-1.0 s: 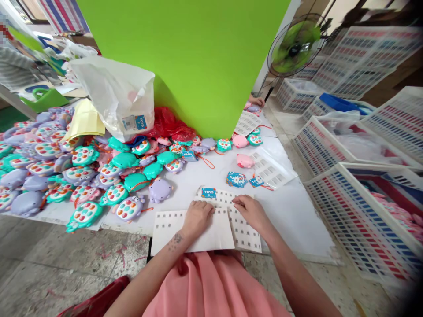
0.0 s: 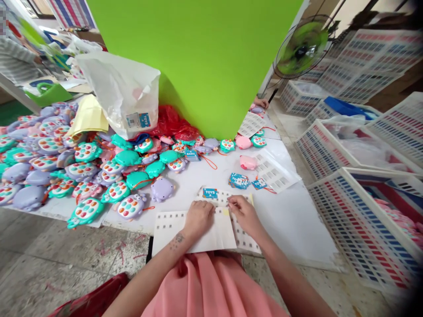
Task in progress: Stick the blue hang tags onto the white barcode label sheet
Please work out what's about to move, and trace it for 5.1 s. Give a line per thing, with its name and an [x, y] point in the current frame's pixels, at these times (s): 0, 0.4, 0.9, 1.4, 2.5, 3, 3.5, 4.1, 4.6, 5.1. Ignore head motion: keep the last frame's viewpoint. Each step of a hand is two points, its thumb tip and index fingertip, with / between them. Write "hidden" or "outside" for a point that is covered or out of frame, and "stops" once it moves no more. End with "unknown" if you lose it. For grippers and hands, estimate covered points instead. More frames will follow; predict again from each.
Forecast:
white barcode label sheet, mostly peeled: [200, 232] [200, 232] [200, 232] [200, 232] [200, 232] [200, 232] [200, 232] [200, 223] [198, 219] [198, 219]
blue TOYS hang tag: [210, 193] [210, 193] [210, 193] [210, 193] [210, 193] [211, 192] [237, 177] hidden hidden hidden
bunch of blue hang tags: [239, 180] [239, 180] [239, 180] [239, 180] [239, 180] [239, 180] [237, 180] [237, 183] [240, 178] [281, 173]
red plastic bag: [176, 125] [176, 125] [176, 125] [176, 125] [176, 125] [176, 125] [176, 125] [176, 125] [176, 125] [200, 132]
right hand: [231, 203]/[228, 203] [216, 188]/[215, 190] [214, 188]/[214, 191] [215, 189]/[214, 191] [213, 196]/[213, 190] [217, 192]/[217, 187] [239, 184]/[240, 173] [240, 193]/[240, 182] [243, 184]/[242, 182] [277, 177]/[268, 173]

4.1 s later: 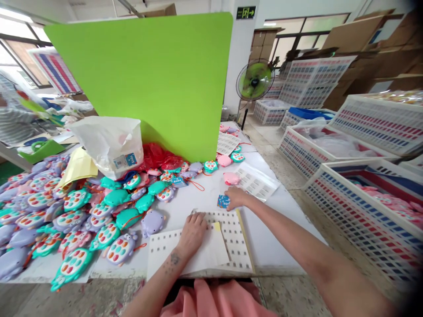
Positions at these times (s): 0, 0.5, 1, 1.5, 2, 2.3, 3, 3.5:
bunch of blue hang tags: [224, 201] [226, 195] [255, 184] [235, 160] [253, 161] [260, 161] [245, 179] [264, 189]
red plastic bag: [162, 158] [162, 158] [182, 160] [210, 164] [215, 171] [210, 167] [214, 183] [230, 181]
left hand: [204, 225]/[207, 224] [188, 194]/[189, 189] unknown
right hand: [229, 210]/[228, 199] [230, 201]/[229, 199] [252, 189]/[246, 186] [231, 161]/[226, 161] [248, 164]/[244, 162] [255, 166]/[251, 161] [240, 177]/[240, 169] [260, 191]/[259, 184]

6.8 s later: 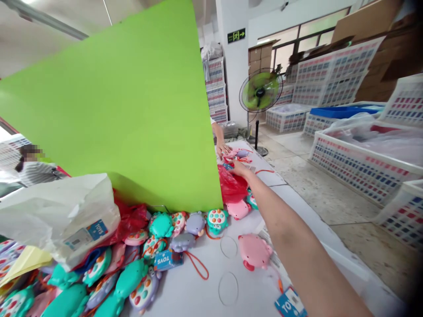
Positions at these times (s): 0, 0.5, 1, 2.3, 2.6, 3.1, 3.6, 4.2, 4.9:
small stack of blue TOYS hang tags: [168, 260] [168, 260] [168, 260] [168, 260] [168, 260] [168, 260] [165, 259] [172, 256] [185, 300]
purple toy with red loop: [183, 241] [183, 241] [183, 241] [183, 241] [183, 241] hidden hidden hidden [184, 257]

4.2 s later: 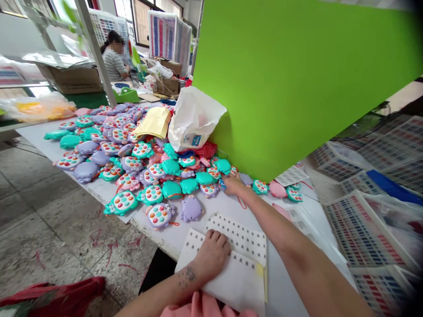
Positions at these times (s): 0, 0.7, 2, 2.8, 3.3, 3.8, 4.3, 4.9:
white barcode label sheet, mostly peeled: [223, 273] [223, 273] [223, 273] [223, 273] [223, 273] [223, 273] [235, 279] [246, 278]
small stack of blue TOYS hang tags: [223, 185] [233, 207] [233, 205] [234, 212] [231, 207] [237, 220] stops
left hand: [230, 250]/[227, 249] [229, 250]/[227, 249] [229, 250]/[227, 248] [231, 252]/[227, 250] [231, 251]/[227, 250] [233, 271]/[231, 270] [235, 251]/[232, 251] [235, 247]/[229, 248]
right hand: [225, 189]/[223, 183] [234, 212]/[227, 204] [229, 212]/[238, 203] [237, 222]/[222, 202] [228, 216]/[234, 197] [237, 228]/[228, 206] [251, 270]/[247, 259] [262, 264]/[256, 252]

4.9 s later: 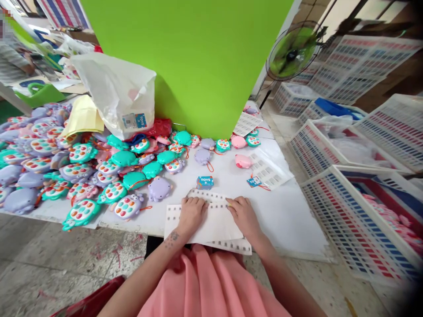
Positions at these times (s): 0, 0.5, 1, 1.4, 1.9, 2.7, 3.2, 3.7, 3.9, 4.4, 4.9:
white barcode label sheet, mostly peeled: [205, 223] [203, 214] [203, 214] [203, 214] [203, 214] [203, 214] [203, 214] [203, 214] [203, 214] [201, 226] [201, 224]
blue TOYS hang tag: hidden hidden hidden hidden hidden hidden [205, 181] [205, 181] [205, 181] [231, 180] [231, 181]
left hand: [206, 203]/[203, 206] [207, 203]/[203, 206] [207, 199]/[207, 200] [207, 195]/[206, 195] [208, 195]/[206, 196] [208, 196]/[207, 195] [212, 208]/[210, 208] [210, 210]/[207, 210] [208, 210]/[206, 210] [204, 204]/[202, 207] [203, 202]/[202, 205]
right hand: [230, 206]/[225, 200] [232, 203]/[228, 204] [212, 176]/[211, 177] [210, 176]/[210, 178] [208, 176]/[209, 178] [206, 177]/[207, 174] [208, 186]/[206, 178] [210, 187]/[206, 187] [214, 186]/[208, 185] [236, 181]/[231, 179] [220, 201]/[217, 198]

